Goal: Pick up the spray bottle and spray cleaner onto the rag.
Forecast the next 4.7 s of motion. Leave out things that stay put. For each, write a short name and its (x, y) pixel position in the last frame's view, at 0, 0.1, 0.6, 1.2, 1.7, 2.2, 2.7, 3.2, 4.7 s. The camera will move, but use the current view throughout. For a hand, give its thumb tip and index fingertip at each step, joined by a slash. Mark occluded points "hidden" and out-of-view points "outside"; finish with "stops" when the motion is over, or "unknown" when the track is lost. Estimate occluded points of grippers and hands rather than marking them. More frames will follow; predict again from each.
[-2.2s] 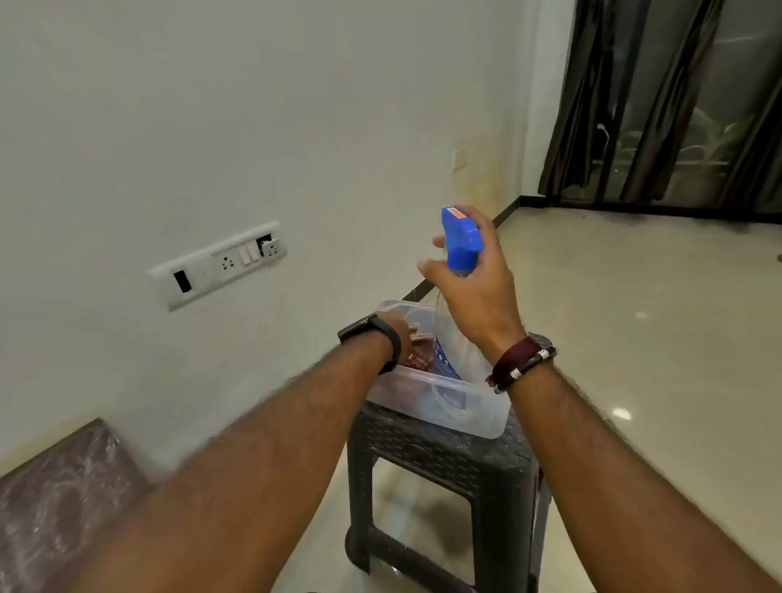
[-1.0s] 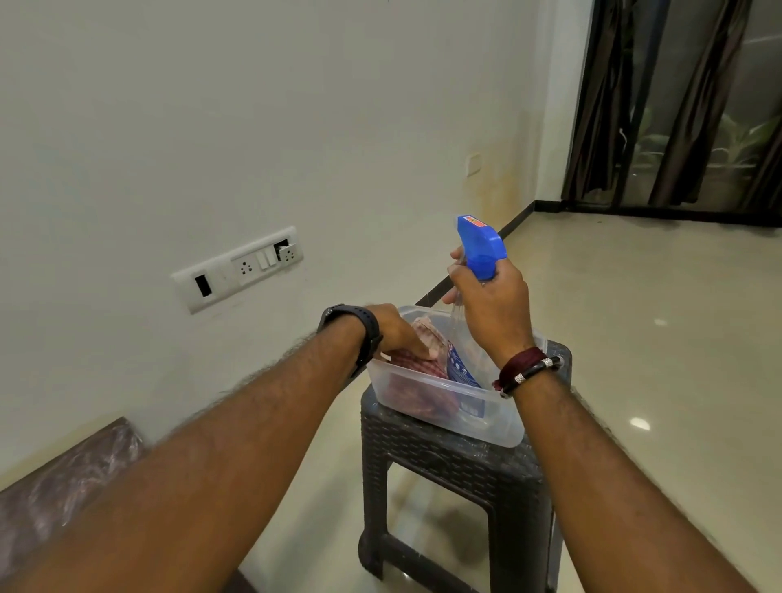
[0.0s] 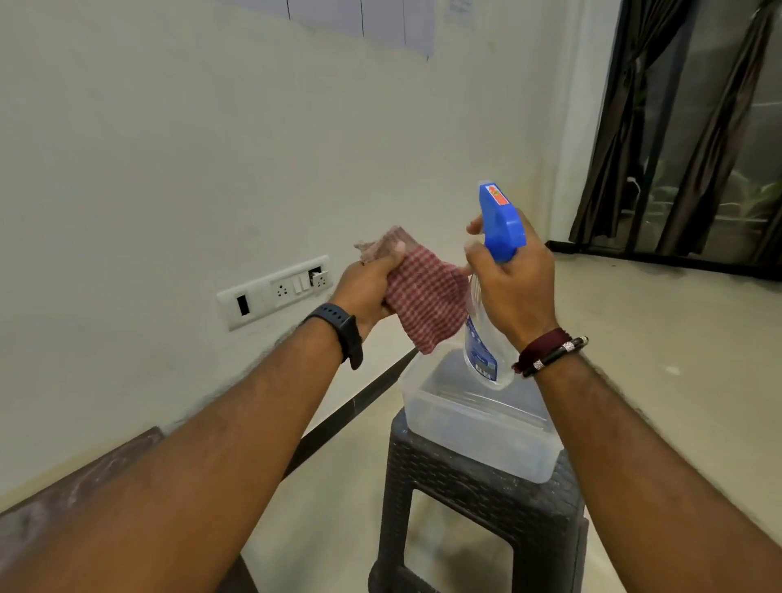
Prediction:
clear spray bottle with blue trigger: (494, 293) (475, 280) (277, 334) outside outside outside outside outside outside
red checkered rag: (419, 289) (397, 283) (206, 298) outside outside outside outside outside outside
left hand: (405, 250)/(409, 258) (382, 244)/(387, 250) (181, 252)/(205, 261) outside outside outside outside outside outside
right hand: (472, 237)/(476, 227) (451, 223)/(458, 210) (257, 258)/(258, 249) outside outside outside outside outside outside

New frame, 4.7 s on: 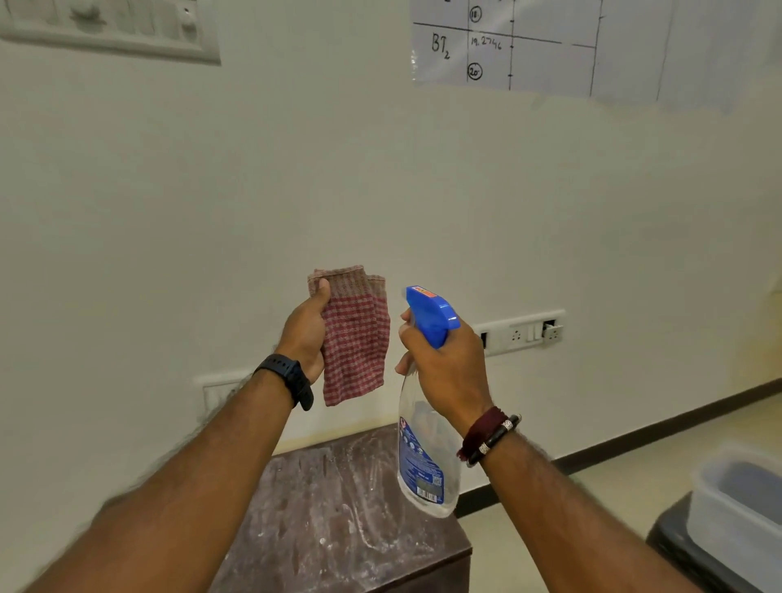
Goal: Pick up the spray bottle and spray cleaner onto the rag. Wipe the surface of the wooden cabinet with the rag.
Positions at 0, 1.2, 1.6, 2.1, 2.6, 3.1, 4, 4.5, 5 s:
clear spray bottle with blue trigger: (429, 406) outside outside outside outside outside outside hidden hidden
red checkered rag: (353, 334) (602, 356) (626, 383) (642, 424) (626, 429) (588, 421) (403, 422) (369, 416) (368, 416)
left hand: (326, 284)/(353, 295) (580, 295)/(598, 312) (611, 323)/(629, 337) (627, 357)/(647, 374) (623, 364)/(635, 380) (600, 363)/(604, 384) (391, 427)/(385, 406) (332, 431)/(328, 432) (333, 437)/(336, 435)
right hand: (408, 326)/(408, 323) outside outside outside outside outside (404, 388)/(405, 391) (397, 395)/(400, 387) (405, 408)/(394, 409)

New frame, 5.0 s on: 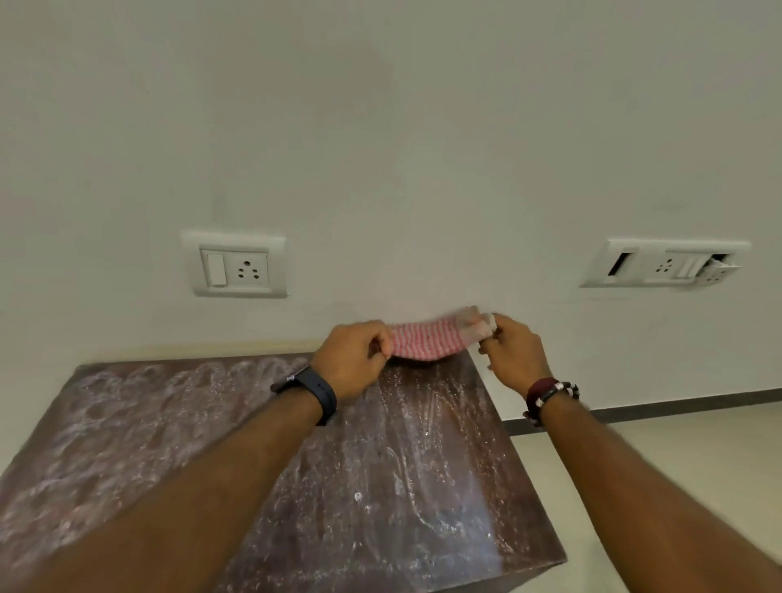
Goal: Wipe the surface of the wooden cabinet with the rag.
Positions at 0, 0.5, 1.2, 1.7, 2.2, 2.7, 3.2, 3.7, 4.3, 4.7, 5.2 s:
red checkered rag: (434, 337) (428, 366) (429, 366) (428, 366) (430, 371) (435, 386) (441, 405) (449, 428) (461, 456) (458, 466) (457, 487)
left hand: (381, 355)/(388, 356) (393, 354)/(402, 351) (402, 375)/(432, 345) (400, 380)/(427, 352) (401, 382)/(430, 364) (402, 398)/(434, 379) (407, 417)/(440, 399) (413, 440)/(446, 422) (422, 472)/(456, 444) (424, 478)/(455, 453) (420, 493)/(450, 467)
right hand: (486, 336)/(470, 333) (456, 349)/(446, 347) (436, 370)/(438, 342) (434, 373)/(435, 344) (439, 388)/(436, 356) (443, 401)/(439, 368) (453, 423)/(447, 387) (460, 448)/(456, 408) (471, 474)/(465, 431) (470, 483)/(461, 438) (470, 511)/(454, 461)

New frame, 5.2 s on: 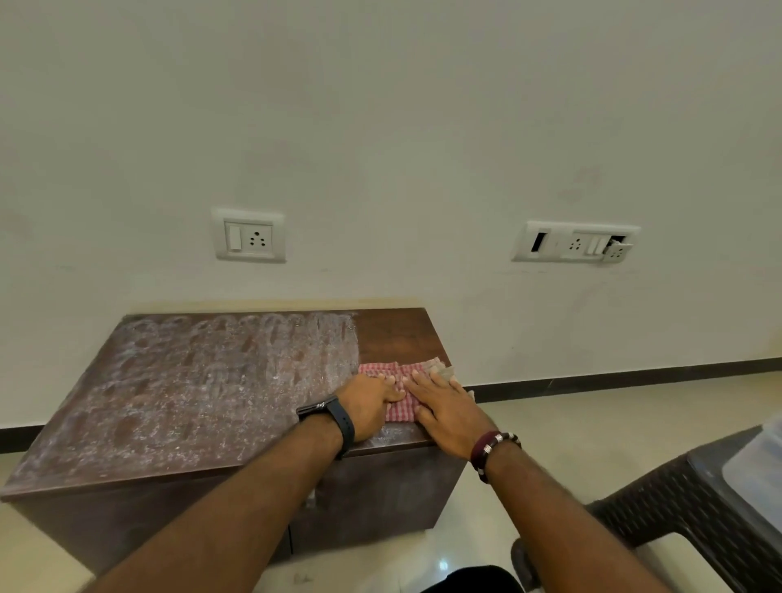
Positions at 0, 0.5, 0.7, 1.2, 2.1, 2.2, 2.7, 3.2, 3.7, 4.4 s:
red checkered rag: (408, 390) (414, 411) (414, 407) (410, 419) (333, 413) (321, 409) (312, 409) (322, 383) (308, 375) (318, 352)
left hand: (381, 394)/(404, 380) (389, 418)/(415, 398) (397, 415)/(418, 396) (393, 428)/(409, 410) (311, 427)/(323, 406) (299, 418)/(312, 401) (226, 401)/(228, 374) (219, 393)/(205, 367) (219, 399)/(204, 363) (222, 391)/(208, 348)
right hand: (415, 402)/(407, 374) (433, 421)/(421, 393) (424, 415)/(413, 386) (428, 426)/(418, 398) (321, 415)/(319, 386) (304, 413)/(302, 383) (286, 418)/(295, 382) (299, 386)/(307, 357) (287, 381)/(292, 353) (300, 357)/(305, 333)

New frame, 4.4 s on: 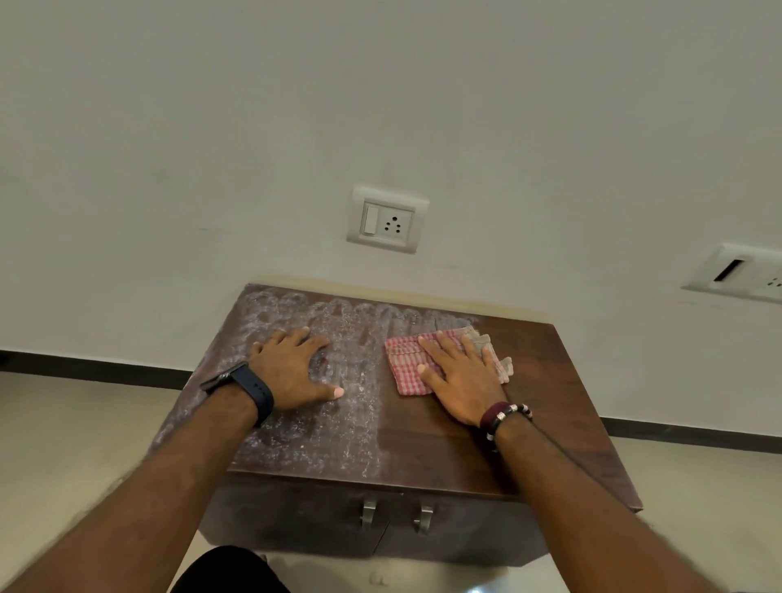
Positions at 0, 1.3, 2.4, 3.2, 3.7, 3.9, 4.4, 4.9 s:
red checkered rag: (440, 361) (406, 333) (376, 342) (368, 375) (365, 399) (365, 414) (357, 439) (339, 429)
left hand: (343, 389)/(327, 335) (344, 389)/(328, 336) (345, 390)/(326, 334) (317, 389)/(299, 340) (304, 413)/(286, 363) (302, 422)/(285, 369) (281, 440)/(267, 381) (262, 438)/(248, 381)
right hand: (422, 364)/(425, 335) (382, 335)/(388, 309) (354, 346)/(359, 317) (340, 384)/(342, 348) (338, 408)/(342, 371) (338, 427)/(341, 386) (325, 451)/(327, 406) (304, 438)/(313, 395)

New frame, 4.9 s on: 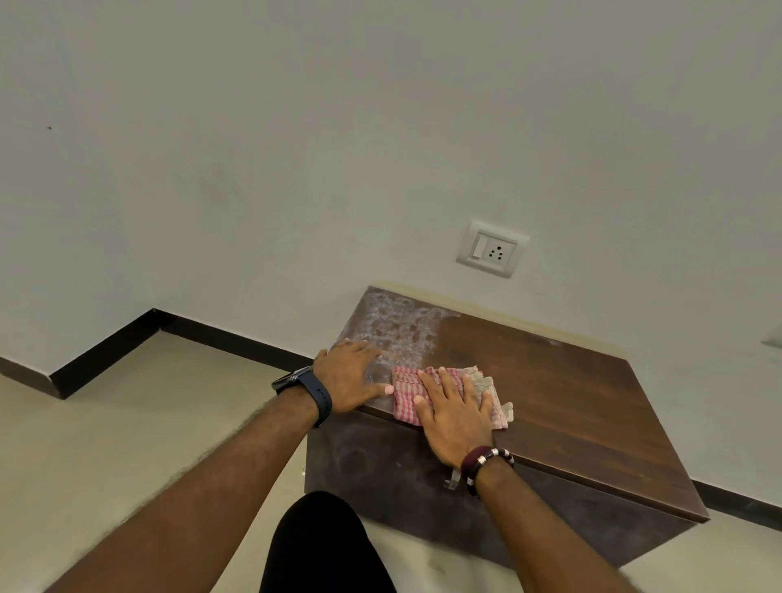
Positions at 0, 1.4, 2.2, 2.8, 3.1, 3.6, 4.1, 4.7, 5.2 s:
red checkered rag: (445, 396) (427, 353) (434, 327) (413, 317) (397, 308) (383, 305) (383, 317) (374, 338) (357, 360)
left hand: (393, 387)/(380, 349) (387, 361)/(374, 329) (385, 330)/(372, 312) (378, 327)/(362, 332) (380, 326)/(367, 330) (374, 322)/(371, 325) (351, 314)/(353, 312) (330, 322)/(336, 322) (322, 331)/(329, 329)
right hand: (420, 396)/(425, 369) (408, 353)/(411, 331) (414, 324)/(421, 309) (394, 315)/(400, 298) (375, 305)/(384, 291) (360, 300)/(364, 288) (362, 317)/(366, 301) (349, 341)/(351, 321) (331, 363)/(331, 341)

